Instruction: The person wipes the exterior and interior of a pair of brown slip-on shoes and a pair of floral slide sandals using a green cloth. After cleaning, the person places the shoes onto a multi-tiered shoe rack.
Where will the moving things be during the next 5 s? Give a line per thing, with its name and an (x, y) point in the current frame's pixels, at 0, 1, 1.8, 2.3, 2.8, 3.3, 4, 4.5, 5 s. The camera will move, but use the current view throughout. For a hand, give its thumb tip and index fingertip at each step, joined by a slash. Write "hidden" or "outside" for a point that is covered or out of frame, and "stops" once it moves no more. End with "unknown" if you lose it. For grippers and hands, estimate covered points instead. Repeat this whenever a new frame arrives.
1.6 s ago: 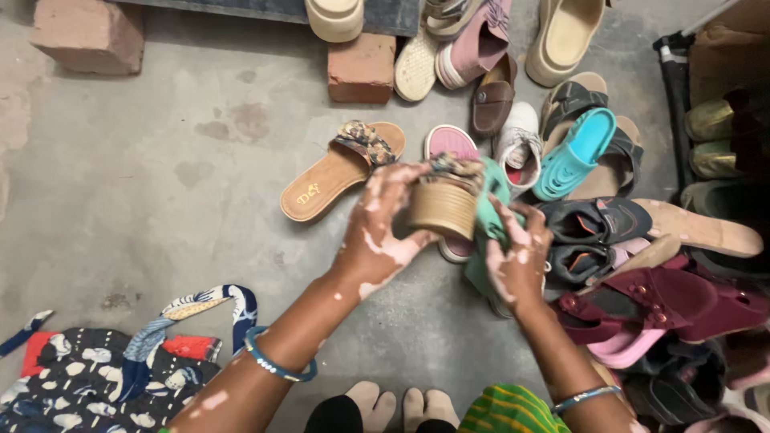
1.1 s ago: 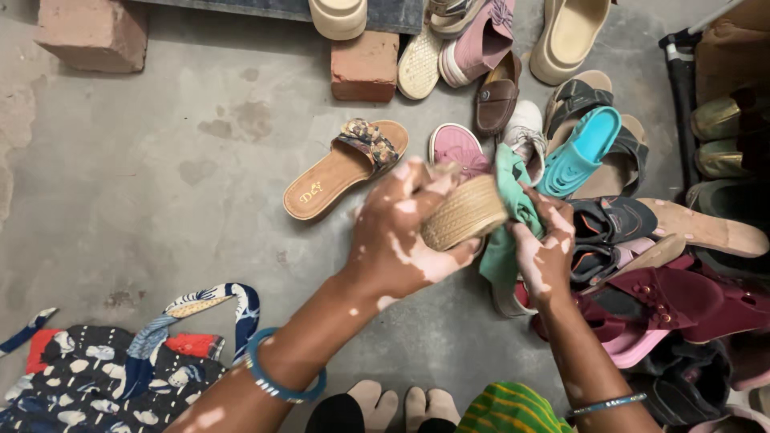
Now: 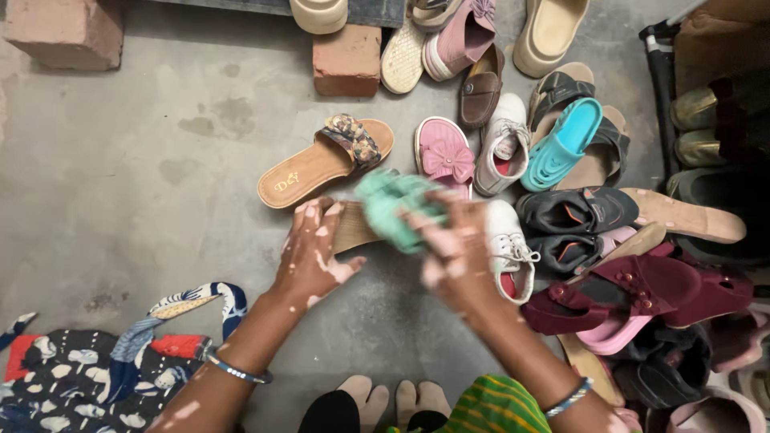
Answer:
green cloth: (399, 207) (459, 199) (420, 181) (442, 197) (448, 174) (408, 182) (382, 128) (333, 98) (325, 106)
tan wedge slide sandal with floral strap: (359, 226) (373, 221) (377, 231) (386, 241) (394, 205) (377, 198) stops
tan wedge slide sandal with floral strap: (325, 162) (325, 162) (325, 162) (325, 162) (325, 162) (325, 162) (307, 151) (296, 156) (300, 160)
left hand: (360, 262)/(339, 203) (383, 209)/(363, 199) (411, 238)/(407, 235) (390, 275)/(356, 229) (397, 255)/(372, 226) (313, 206)/(277, 150) (295, 174)/(271, 160) (297, 201)/(258, 160) (293, 204)/(254, 164)
right hand: (425, 245)/(402, 211) (486, 236)/(463, 199) (450, 223)/(422, 187) (465, 235)/(443, 202) (466, 201)/(454, 166) (435, 228)/(423, 186) (413, 160)/(389, 123) (357, 134)/(336, 99) (349, 137)/(321, 109)

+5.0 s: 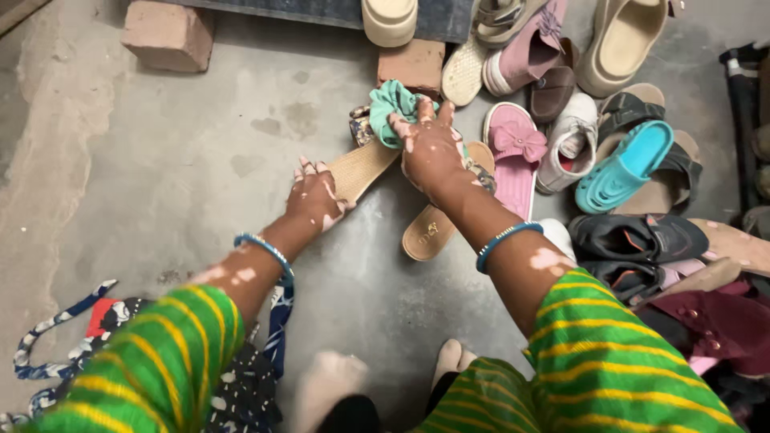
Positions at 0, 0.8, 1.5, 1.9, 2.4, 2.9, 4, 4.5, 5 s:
green cloth: (392, 113) (350, 181) (340, 181) (362, 172) (389, 122) (406, 118) (417, 96) (374, 119) (347, 213)
tan wedge slide sandal with floral strap: (365, 162) (376, 147) (376, 155) (377, 153) (368, 165) (365, 159) (362, 181) (348, 184) (359, 174)
left hand: (350, 205)/(318, 165) (350, 217)/(313, 168) (343, 204)/(327, 177) (355, 223)/(325, 183) (357, 220)/(322, 176) (353, 213)/(316, 167) (329, 206)/(335, 207) (323, 205)/(307, 196) (309, 191)/(304, 177)
right hand: (412, 144)/(388, 116) (371, 224)/(350, 188) (350, 227)/(338, 187) (398, 208)/(370, 175) (398, 174)/(386, 129) (427, 153)/(414, 114) (430, 131)/(428, 86) (386, 167)/(370, 129) (365, 232)/(355, 207)

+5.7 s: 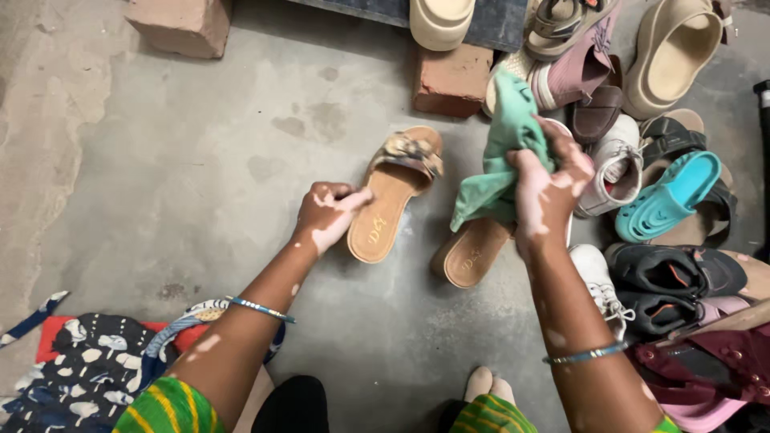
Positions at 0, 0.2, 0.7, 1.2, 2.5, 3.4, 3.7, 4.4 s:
green cloth: (505, 150) (472, 163) (433, 200) (372, 253) (407, 161) (462, 134) (458, 135) (438, 158)
tan wedge slide sandal with floral strap: (392, 195) (388, 197) (387, 185) (398, 162) (391, 180) (414, 184) (413, 182) (406, 187)
left hand: (372, 194)/(362, 194) (365, 197)/(358, 199) (382, 244)/(360, 212) (370, 189)/(367, 200) (384, 226)/(366, 203) (391, 237)/(374, 202) (400, 235)/(376, 206) (397, 236)/(373, 211)
right hand: (517, 160)/(532, 125) (485, 162)/(495, 129) (439, 193)/(463, 164) (382, 307)/(369, 261) (422, 170)/(422, 139) (483, 165)/(465, 137) (488, 151)/(465, 138) (480, 182)/(464, 147)

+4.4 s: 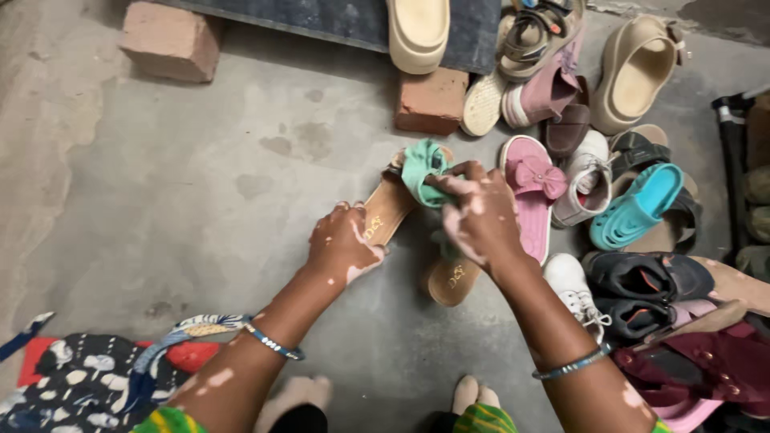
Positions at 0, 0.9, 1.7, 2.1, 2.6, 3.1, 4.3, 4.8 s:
green cloth: (425, 171) (400, 198) (432, 247) (433, 257) (500, 281) (462, 182) (519, 173) (512, 217)
tan wedge slide sandal with floral strap: (460, 262) (460, 262) (460, 262) (460, 262) (460, 262) (460, 262) (481, 237) (450, 256)
tan wedge slide sandal with floral strap: (395, 198) (410, 186) (420, 218) (419, 216) (422, 230) (402, 218) (391, 210) (391, 210)
left hand: (387, 247)/(363, 223) (384, 238)/(382, 180) (401, 234)/(407, 179) (394, 235)/(411, 183) (414, 219)/(397, 187) (394, 249)/(390, 183) (471, 291)/(478, 216) (483, 280)/(483, 206)
right hand: (465, 192)/(449, 160) (389, 236)/(405, 189) (418, 253)/(441, 211) (422, 253)/(447, 216) (484, 285)/(475, 242) (497, 206)/(463, 178) (548, 209)/(517, 174) (527, 264)/(510, 210)

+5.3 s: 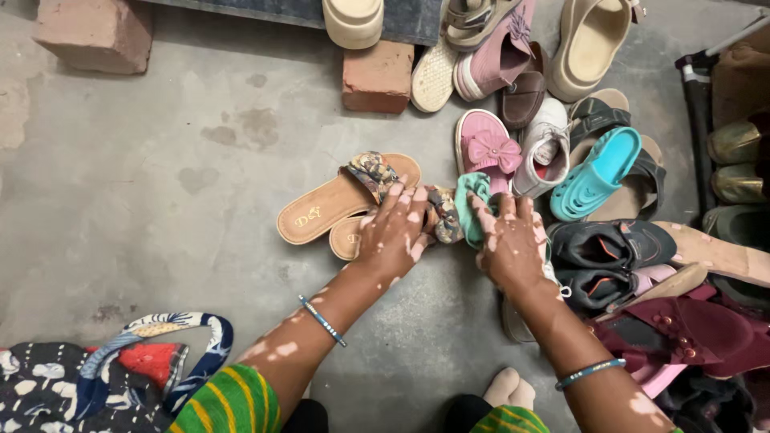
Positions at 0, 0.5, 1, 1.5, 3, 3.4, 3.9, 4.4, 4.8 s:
green cloth: (473, 207) (479, 218) (497, 208) (407, 172) (391, 266) (518, 226) (481, 147) (411, 249) (489, 171)
tan wedge slide sandal with floral strap: (407, 224) (401, 227) (400, 224) (406, 231) (406, 231) (408, 231) (415, 182) (397, 155) (401, 215)
tan wedge slide sandal with floral strap: (348, 196) (348, 196) (348, 196) (348, 196) (381, 184) (382, 180) (373, 141) (354, 112) (389, 147)
left hand: (424, 238)/(420, 186) (436, 241)/(425, 185) (433, 239)/(422, 181) (391, 225)/(366, 193) (349, 201)/(354, 187) (422, 201)/(415, 180) (370, 159)/(373, 151) (339, 131)/(342, 128) (380, 158)/(386, 156)
right hand: (488, 253)/(471, 195) (491, 242)/(463, 201) (520, 229)/(495, 208) (456, 200)/(417, 171) (412, 293)/(398, 255) (523, 225)/(551, 190) (479, 186)/(503, 126) (430, 285)/(421, 241) (517, 216)/(498, 167)

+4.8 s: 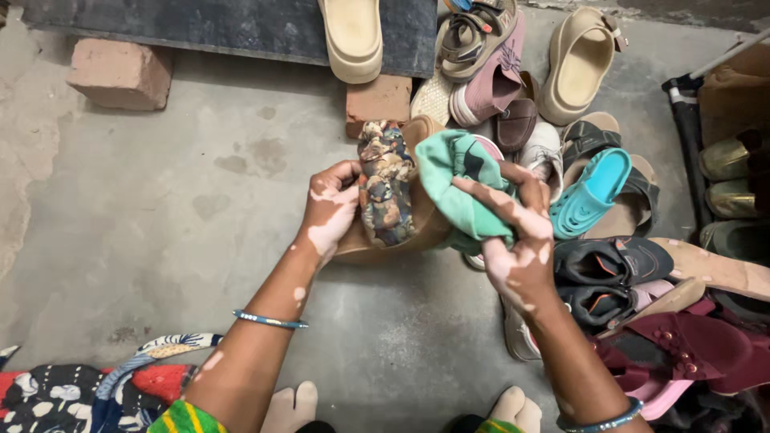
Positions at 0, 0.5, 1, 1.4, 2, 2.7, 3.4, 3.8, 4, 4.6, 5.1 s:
green cloth: (462, 186) (469, 205) (483, 159) (488, 124) (404, 263) outside hidden hidden hidden hidden hidden
tan wedge slide sandal with floral strap: (383, 229) (373, 238) (387, 242) (410, 235) (480, 121) (506, 327) hidden hidden hidden hidden hidden
tan wedge slide sandal with floral strap: (375, 168) (373, 191) (390, 190) (437, 175) (429, 52) (385, 15) outside outside outside outside outside
left hand: (368, 178)/(374, 176) (375, 200)/(382, 196) (380, 195)/(392, 188) (394, 183)/(411, 167) (416, 87)/(418, 64) outside unknown
right hand: (491, 227)/(468, 183) (502, 233)/(478, 190) (516, 208)/(479, 158) (496, 193)/(489, 162) (423, 230)/(403, 227) unknown

